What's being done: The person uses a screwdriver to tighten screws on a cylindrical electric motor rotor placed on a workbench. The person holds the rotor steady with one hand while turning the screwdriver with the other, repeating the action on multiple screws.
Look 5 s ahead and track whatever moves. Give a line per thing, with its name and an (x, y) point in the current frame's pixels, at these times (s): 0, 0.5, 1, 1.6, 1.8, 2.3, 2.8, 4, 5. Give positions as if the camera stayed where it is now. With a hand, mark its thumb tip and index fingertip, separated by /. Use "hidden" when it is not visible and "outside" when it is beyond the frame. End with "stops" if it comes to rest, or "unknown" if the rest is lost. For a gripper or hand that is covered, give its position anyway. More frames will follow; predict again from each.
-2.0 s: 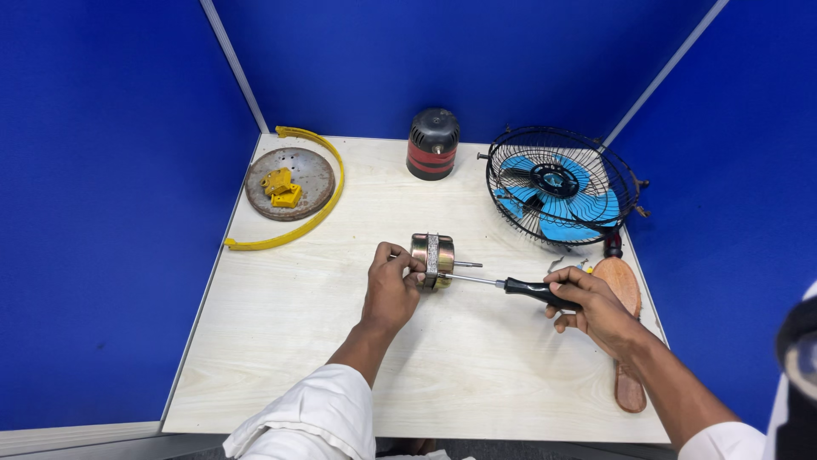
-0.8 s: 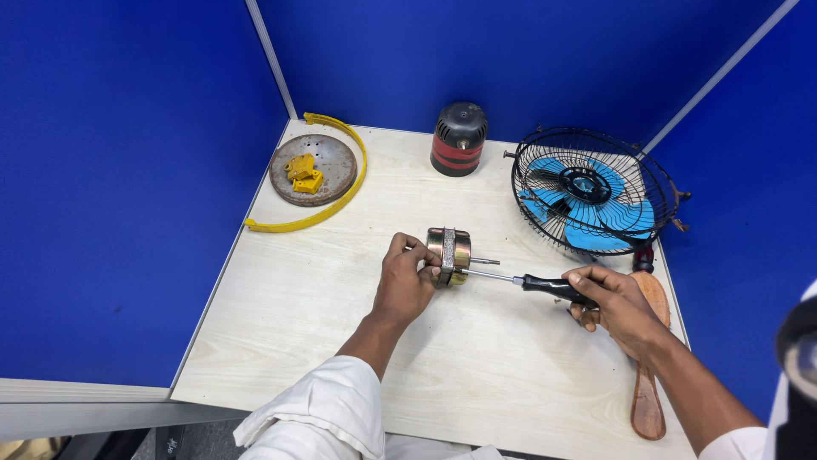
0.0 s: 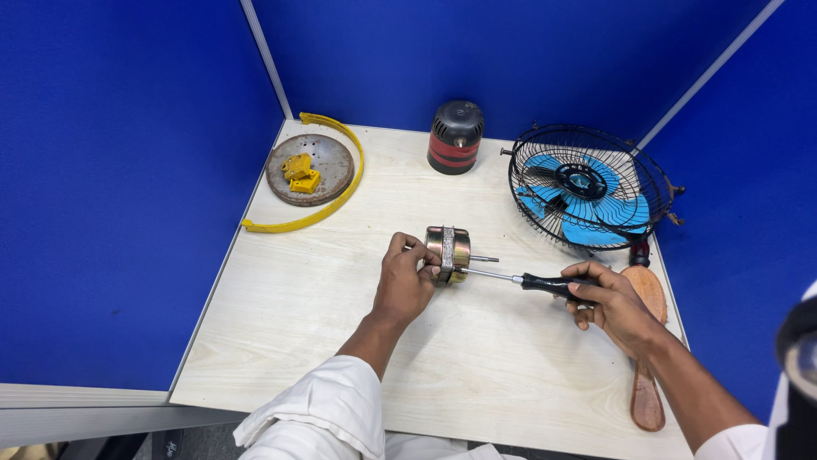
right hand: (572, 283)/(560, 279) (573, 281)/(561, 283) (577, 275)/(560, 287) (578, 279)/(562, 292) (570, 292)/(563, 287) (571, 279)/(561, 294) (575, 282)/(560, 296) (568, 283)/(558, 288) (575, 276)/(554, 293)

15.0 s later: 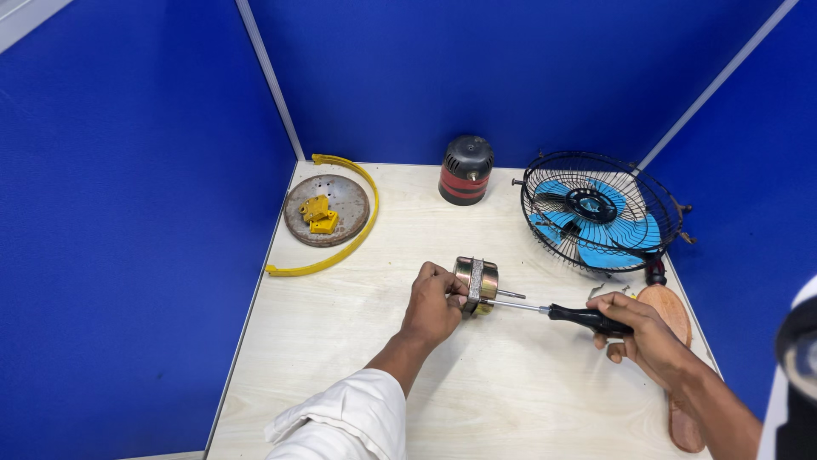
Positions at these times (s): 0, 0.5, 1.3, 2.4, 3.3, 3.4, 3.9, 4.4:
right hand: (606, 303)/(589, 311) (604, 310)/(590, 310) (605, 302)/(593, 322) (599, 317)/(587, 318) (602, 320)/(591, 316) (600, 310)/(593, 323) (604, 307)/(595, 326) (602, 320)/(592, 333)

